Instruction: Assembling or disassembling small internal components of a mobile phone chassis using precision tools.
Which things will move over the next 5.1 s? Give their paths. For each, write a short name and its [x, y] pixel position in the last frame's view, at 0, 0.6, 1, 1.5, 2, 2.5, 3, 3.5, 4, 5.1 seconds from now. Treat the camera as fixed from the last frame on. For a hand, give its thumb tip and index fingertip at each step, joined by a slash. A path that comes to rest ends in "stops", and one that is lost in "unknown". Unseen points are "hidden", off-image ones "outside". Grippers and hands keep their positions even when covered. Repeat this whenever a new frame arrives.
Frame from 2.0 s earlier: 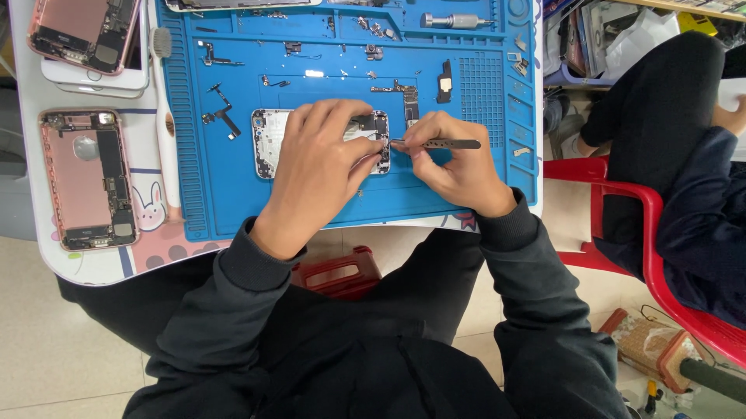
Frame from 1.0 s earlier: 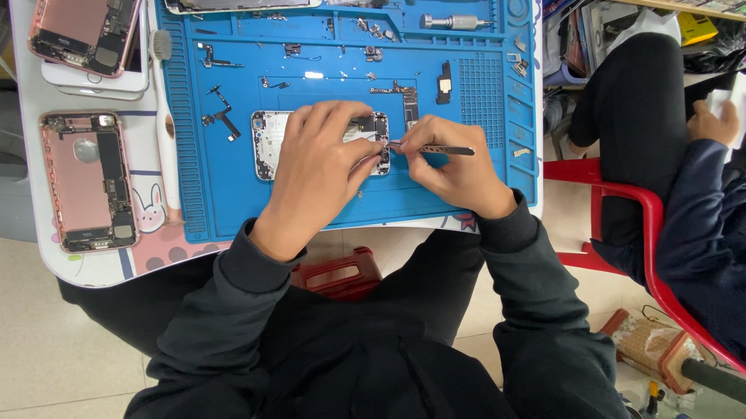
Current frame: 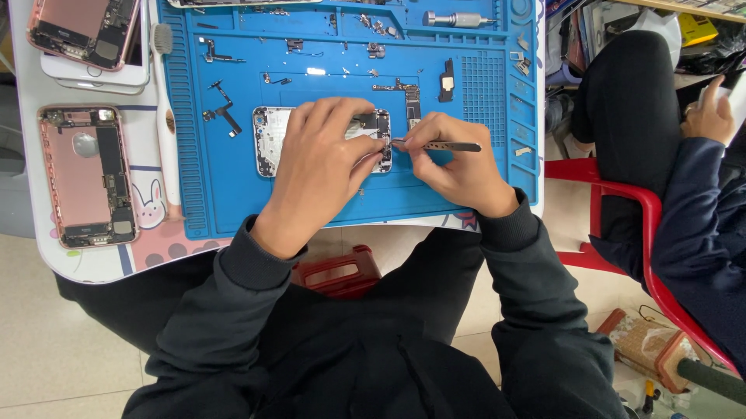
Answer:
metal tweezers: [437, 145] [519, 111] [508, 110] [505, 119] stops
silver precision screwdriver: [458, 20] [458, 20] [458, 20] [458, 20] [458, 15] [456, 17] [449, 73] [428, 93] [436, 110] [419, 122]
right hand: [412, 140]/[408, 149] [502, 94]/[497, 84] [506, 119]/[499, 97] [497, 121]/[493, 100] [462, 8]/[458, 1] [454, 10]/[455, 4] [441, 75]/[470, 59] [417, 106]/[445, 69] [412, 133]/[465, 80] [397, 143]/[444, 100]

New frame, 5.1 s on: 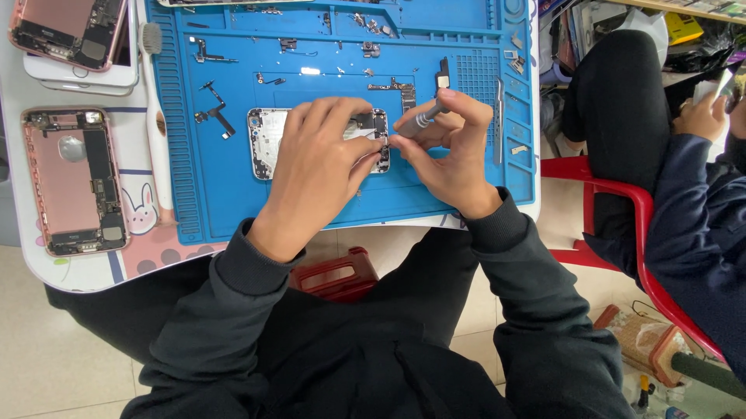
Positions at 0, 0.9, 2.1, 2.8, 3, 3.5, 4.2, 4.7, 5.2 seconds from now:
silver precision screwdriver: [420, 120] [417, 125] [412, 127] [405, 128] stops
right hand: [395, 141]/[444, 98] [394, 141]/[438, 102] [396, 140]/[430, 102] [409, 122]/[413, 107] [402, 126]/[411, 105] [402, 128]/[405, 111] [401, 130]/[406, 119] [396, 134]/[410, 127] [401, 132]/[407, 119]

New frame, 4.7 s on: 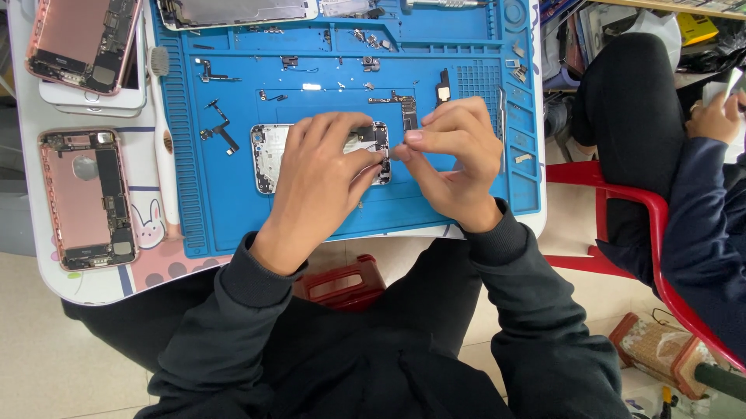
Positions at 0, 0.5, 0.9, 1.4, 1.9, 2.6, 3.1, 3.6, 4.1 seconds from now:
silver precision screwdriver: [402, 149] [401, 144] [400, 146] [403, 142] [402, 142] [401, 146] [462, 97] outside outside
left hand: [379, 169]/[379, 161] [378, 168]/[377, 163] [378, 167]/[375, 163] [377, 168]/[375, 164] [378, 167]/[376, 162] [378, 167]/[375, 160] [378, 164]/[381, 147] stops
right hand: [396, 146]/[408, 140] [400, 144]/[405, 132] [400, 144]/[408, 135] [401, 145]/[408, 133] [399, 144]/[408, 134] [396, 149]/[408, 130] [441, 111]/[491, 64] [510, 8]/outside [494, 1]/outside

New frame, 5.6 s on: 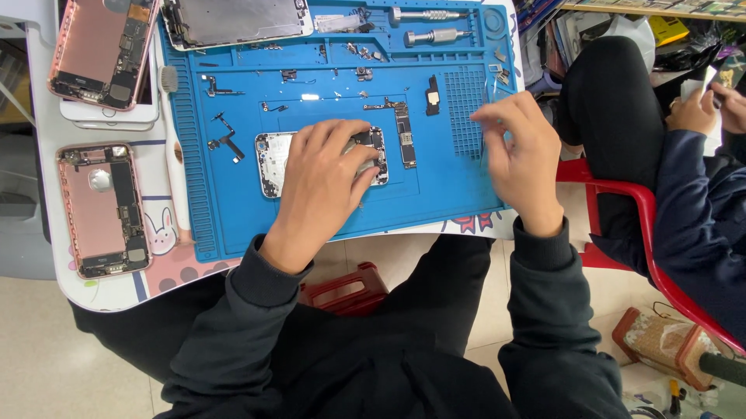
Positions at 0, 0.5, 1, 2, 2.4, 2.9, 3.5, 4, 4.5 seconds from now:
metal tweezers: [485, 126] [495, 178] [428, 201] [425, 200] [448, 156] [474, 160] [454, 191] [450, 193] [448, 187]
tiny metal part: hidden hidden hidden [360, 209] [393, 170] [396, 164] [395, 163] [394, 164] [388, 163]
left hand: [376, 167]/[376, 158] [375, 167]/[376, 157] [374, 170]/[376, 155] [374, 168]/[382, 154] [386, 164]/[390, 167] [389, 162]/[393, 166] [387, 160]/[391, 164] stops
right hand: [486, 118]/[472, 119] [491, 159]/[496, 152] [402, 203]/[400, 207] [397, 203]/[395, 206] [420, 154]/[412, 160] [446, 155]/[431, 158] [419, 179]/[415, 177] stops

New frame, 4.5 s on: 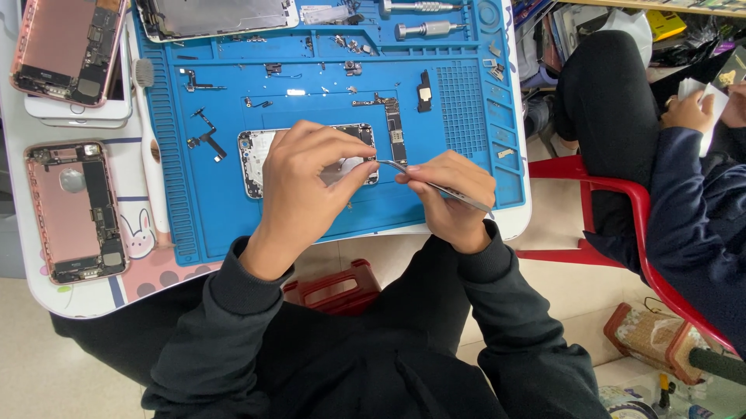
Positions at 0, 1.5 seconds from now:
metal tweezers: [436, 186] [413, 131]
right hand: [407, 175]/[404, 174] [391, 131]/[386, 143]

